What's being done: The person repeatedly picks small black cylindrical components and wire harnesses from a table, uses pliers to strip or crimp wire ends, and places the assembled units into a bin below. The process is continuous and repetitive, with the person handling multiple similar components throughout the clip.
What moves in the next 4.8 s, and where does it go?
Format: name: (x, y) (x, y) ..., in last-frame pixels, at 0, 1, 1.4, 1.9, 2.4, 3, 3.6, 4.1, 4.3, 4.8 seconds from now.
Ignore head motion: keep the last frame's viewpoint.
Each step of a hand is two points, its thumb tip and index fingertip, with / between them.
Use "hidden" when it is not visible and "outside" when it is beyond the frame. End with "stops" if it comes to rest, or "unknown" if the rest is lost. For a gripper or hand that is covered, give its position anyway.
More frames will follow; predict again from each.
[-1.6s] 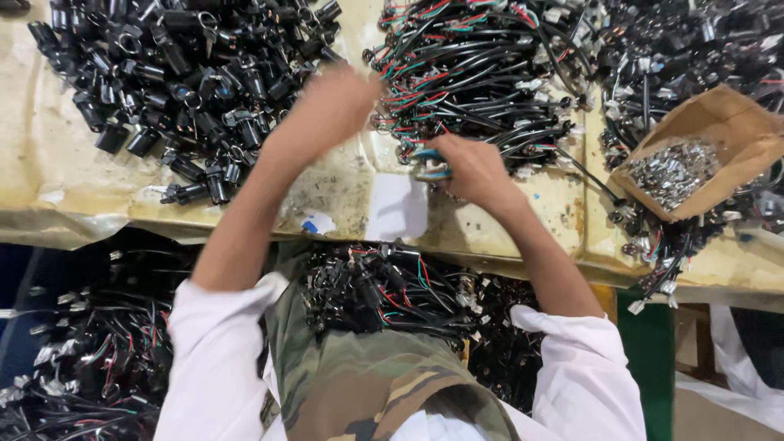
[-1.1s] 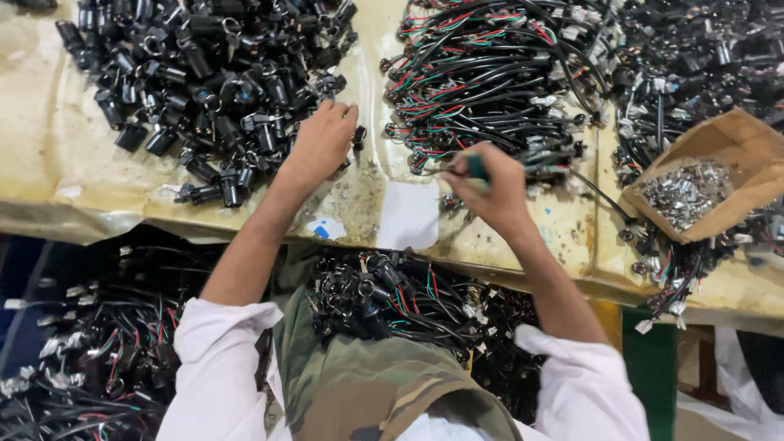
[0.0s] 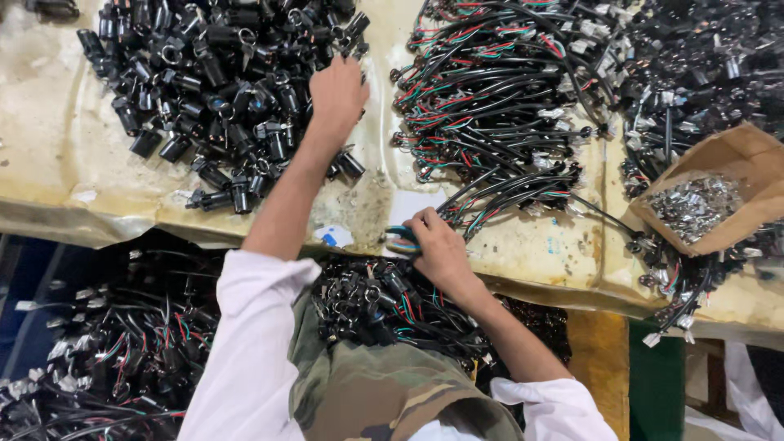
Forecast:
blue-handled pliers: (404, 240) (424, 232) (424, 232) (424, 232) (424, 232) (424, 232) (424, 232) (415, 227) (410, 231) (392, 217)
black lock cylinder: hidden (401, 228) (399, 244) (399, 249) (410, 274) (408, 274) (403, 283) (352, 224) (356, 220) (365, 243)
left hand: (367, 87)/(355, 77) (414, 247)/(416, 212) (408, 261)/(408, 226) (408, 268)/(411, 231) (410, 289)/(424, 254) (407, 290)/(416, 254) (409, 298)/(416, 265) (375, 240)/(358, 215) (364, 234)/(358, 206) (355, 237)/(378, 238)
right hand: (410, 248)/(408, 223) (466, 233)/(452, 209) (453, 258)/(441, 246) (441, 264)/(440, 258) (428, 275)/(428, 264) (422, 276)/(427, 267) (420, 287)/(423, 278) (412, 254)/(425, 218) (411, 251)/(417, 219) (406, 230)/(401, 206)

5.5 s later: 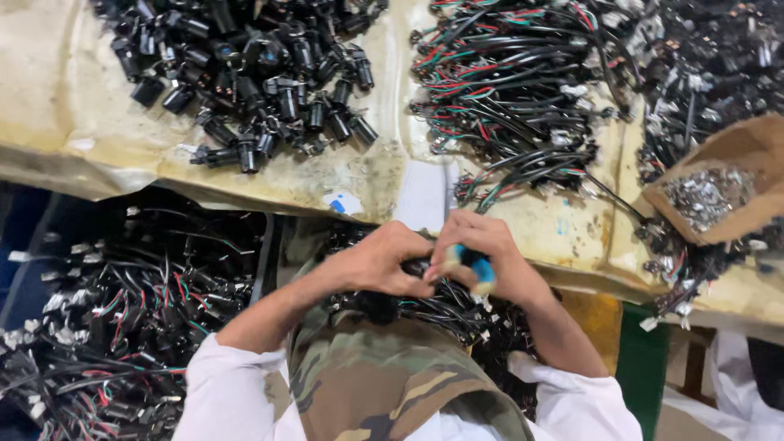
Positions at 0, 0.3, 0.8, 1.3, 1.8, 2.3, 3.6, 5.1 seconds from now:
blue-handled pliers: (472, 266) (492, 279) (576, 277) (535, 157) (418, 217) (448, 216) (473, 180) (508, 256)
black lock cylinder: (415, 267) (423, 273) (443, 300) hidden hidden hidden hidden hidden
black lock cylinder: (363, 130) (363, 130) (363, 130) (363, 130) (388, 134) (405, 223) (408, 287) hidden
black lock cylinder: (363, 72) (363, 72) (363, 72) (363, 72) (363, 72) (363, 72) (363, 72) (402, 229)
black wire harness: (446, 208) (443, 204) (471, 236) hidden hidden hidden hidden hidden
black wire harness: hidden hidden hidden (506, 183) (486, 171) (484, 178) (448, 311) hidden
left hand: (428, 295)/(428, 278) (441, 295)/(433, 272) (446, 326)/(441, 302) (390, 307)/(419, 280) (395, 156)/(390, 127) (423, 242)/(428, 224) (385, 334)/(422, 311) (413, 218)/(414, 232)
right hand: (450, 270)/(453, 259) (473, 276)/(475, 266) (569, 305)/(528, 301) (512, 152)/(516, 147) (425, 232)/(424, 206) (433, 230)/(441, 211) (487, 181)/(484, 167) (452, 242)/(474, 236)

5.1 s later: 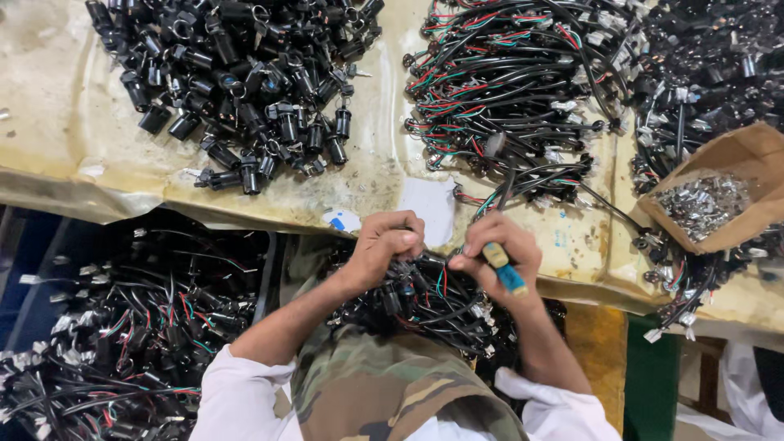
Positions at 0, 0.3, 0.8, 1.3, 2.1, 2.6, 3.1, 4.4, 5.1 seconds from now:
blue-handled pliers: (503, 268) (460, 245) (434, 256) (456, 289) (535, 306) (457, 191) (589, 119) (460, 249) (468, 246)
black lock cylinder: (401, 243) (392, 223) (398, 229) (418, 285) (438, 305) hidden hidden hidden hidden
black lock cylinder: (342, 120) (342, 120) (342, 120) (342, 120) (342, 120) (342, 120) (363, 123) (410, 252) (408, 270)
black wire harness: (506, 191) (488, 203) (474, 214) (453, 210) (447, 226) hidden hidden hidden hidden
black wire harness: hidden hidden hidden hidden hidden hidden (507, 57) (402, 203) (406, 219)
left hand: (411, 232)/(413, 246) (394, 201)/(400, 218) (392, 217)/(404, 218) (432, 315)/(430, 296) (452, 335)/(437, 312) (390, 247)/(402, 227) (380, 136)/(365, 116) (430, 283)/(429, 256) (429, 285)/(424, 265)
right hand: (450, 255)/(471, 248) (427, 252)/(441, 244) (412, 250)/(421, 247) (444, 297)/(436, 283) (540, 320)/(504, 317) (467, 196)/(469, 181) (523, 128)/(520, 126) (429, 250)/(442, 243) (431, 268)/(446, 255)

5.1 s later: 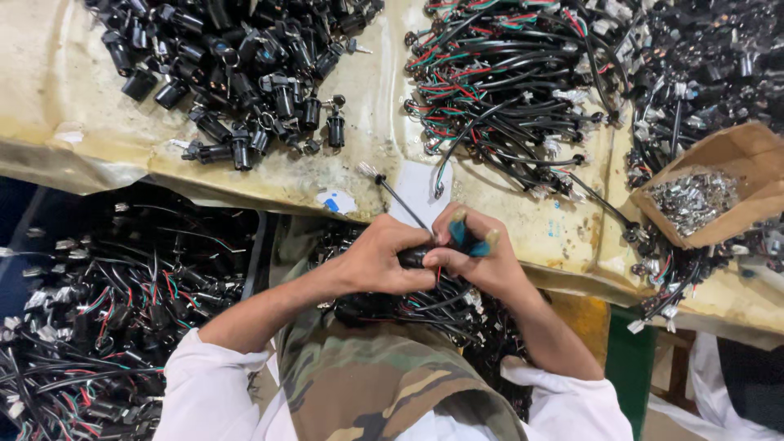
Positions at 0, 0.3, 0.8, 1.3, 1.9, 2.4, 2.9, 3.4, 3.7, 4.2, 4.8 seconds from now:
blue-handled pliers: (469, 238) (461, 267) (548, 287) (602, 243) (461, 167) (608, 161) (673, 339) (646, 348) (731, 326) (416, 199) (432, 203)
black lock cylinder: (414, 257) (415, 274) (434, 315) (423, 255) (472, 358) hidden hidden hidden hidden hidden hidden
black lock cylinder: (336, 130) (336, 130) (336, 130) (336, 130) (336, 130) (336, 130) (336, 130) (336, 130) (336, 130) (336, 130) (389, 175)
black wire harness: (408, 208) (409, 206) (423, 236) (443, 206) (527, 321) (698, 308) outside outside outside outside outside
black wire harness: hidden hidden hidden hidden hidden hidden (557, 303) (618, 260) (674, 221) (505, 160) (507, 170)
left hand: (428, 275)/(423, 255) (427, 293)/(428, 274) (444, 320)/(431, 302) (446, 261)/(446, 246) (459, 341)/(474, 344) (518, 382)/(517, 378) outside outside (442, 339)/(468, 292) (393, 207)/(388, 177) (416, 184)/(393, 154)
right hand: (431, 258)/(446, 245) (437, 271)/(438, 265) (574, 310)/(516, 301) (588, 249)/(553, 244) (467, 163)/(461, 148) (572, 157)/(601, 152) (661, 307)/(661, 313) (631, 327)/(646, 324) (704, 288)/(705, 275) (414, 201)/(419, 181) (425, 207)/(442, 198)

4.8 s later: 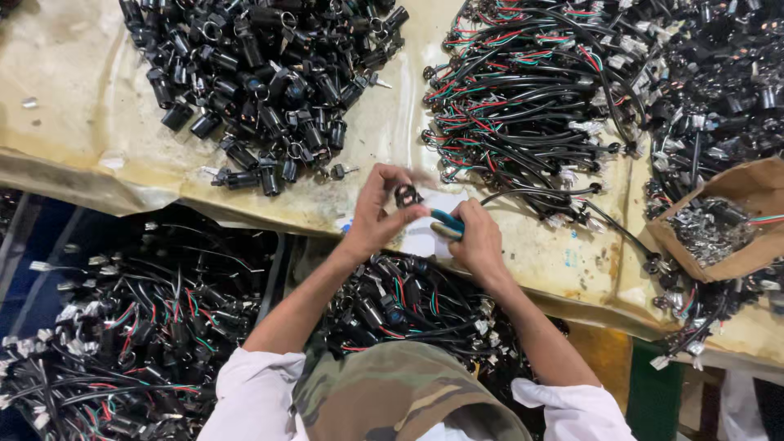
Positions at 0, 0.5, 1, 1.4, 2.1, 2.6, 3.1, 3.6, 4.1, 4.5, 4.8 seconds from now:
blue-handled pliers: (446, 223) (530, 305) (480, 291) (561, 311) (509, 112) (462, 214) (452, 241) (496, 278) (547, 294) (524, 129) (498, 142)
black lock cylinder: (405, 196) (441, 275) (436, 292) (452, 333) hidden hidden hidden hidden hidden hidden hidden
black lock cylinder: (337, 135) (337, 135) (337, 135) (337, 135) (337, 135) (357, 122) (435, 227) (446, 274) (454, 321) (408, 327) hidden
black wire harness: (521, 194) (503, 239) (442, 219) (456, 246) hidden hidden hidden hidden hidden hidden hidden
black wire harness: hidden hidden hidden hidden hidden (507, 165) (510, 181) (451, 203) (465, 238) (444, 338) hidden
left hand: (431, 206)/(410, 177) (450, 297)/(463, 279) (449, 305)/(441, 285) (458, 347)/(448, 328) (393, 338)/(431, 308) (366, 141)/(357, 125) (441, 239)/(455, 229) (452, 306)/(459, 286) (470, 345)/(454, 325) (403, 348)/(428, 333) (347, 212)/(371, 181)
right hand: (439, 227)/(456, 219) (489, 303)/(491, 280) (447, 279)/(461, 278) (604, 344)/(533, 326) (489, 126)/(507, 113) (454, 220)/(457, 206) (438, 239)/(453, 215) (450, 275)/(458, 269) (548, 304)/(509, 315) (490, 136)/(500, 138) (471, 150)/(474, 147)

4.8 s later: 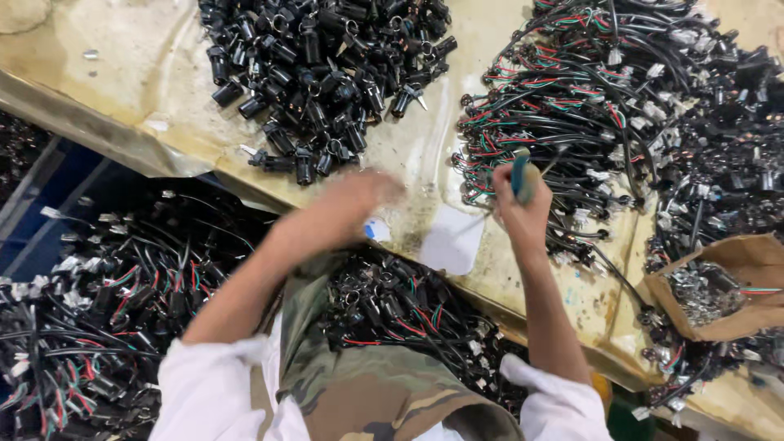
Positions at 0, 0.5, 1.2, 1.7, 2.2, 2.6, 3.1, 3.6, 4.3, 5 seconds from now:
blue-handled pliers: (522, 176) (453, 235) (480, 315) (564, 342) (531, 155) (452, 166) (479, 156) (483, 304) (485, 287) (584, 345)
black lock cylinder: hidden (404, 174) (441, 311) (453, 354) hidden hidden hidden hidden hidden hidden
black lock cylinder: hidden hidden hidden hidden hidden hidden (416, 194) (440, 304) (443, 294) (465, 364)
black wire harness: (545, 169) (520, 198) (466, 236) (472, 273) (438, 362) hidden hidden hidden hidden hidden
black wire harness: hidden hidden hidden hidden hidden hidden hidden (470, 254) (462, 231) (475, 279)
left hand: (367, 220)/(397, 193) (412, 194)/(410, 166) (449, 338)/(451, 320) (463, 371)/(450, 351) (391, 359)/(428, 346) (386, 122)/(367, 118) (428, 207)/(415, 180) (451, 335)/(452, 313) (458, 316)/(454, 295) (474, 382)/(463, 358)
right hand: (494, 180)/(498, 177) (461, 249)/(463, 227) (460, 327)/(467, 310) (584, 366)/(524, 360) (511, 163)/(511, 165) (448, 176)/(464, 162) (462, 155)/(471, 153) (464, 320)/(471, 300) (454, 283)/(470, 280) (605, 358)/(547, 365)

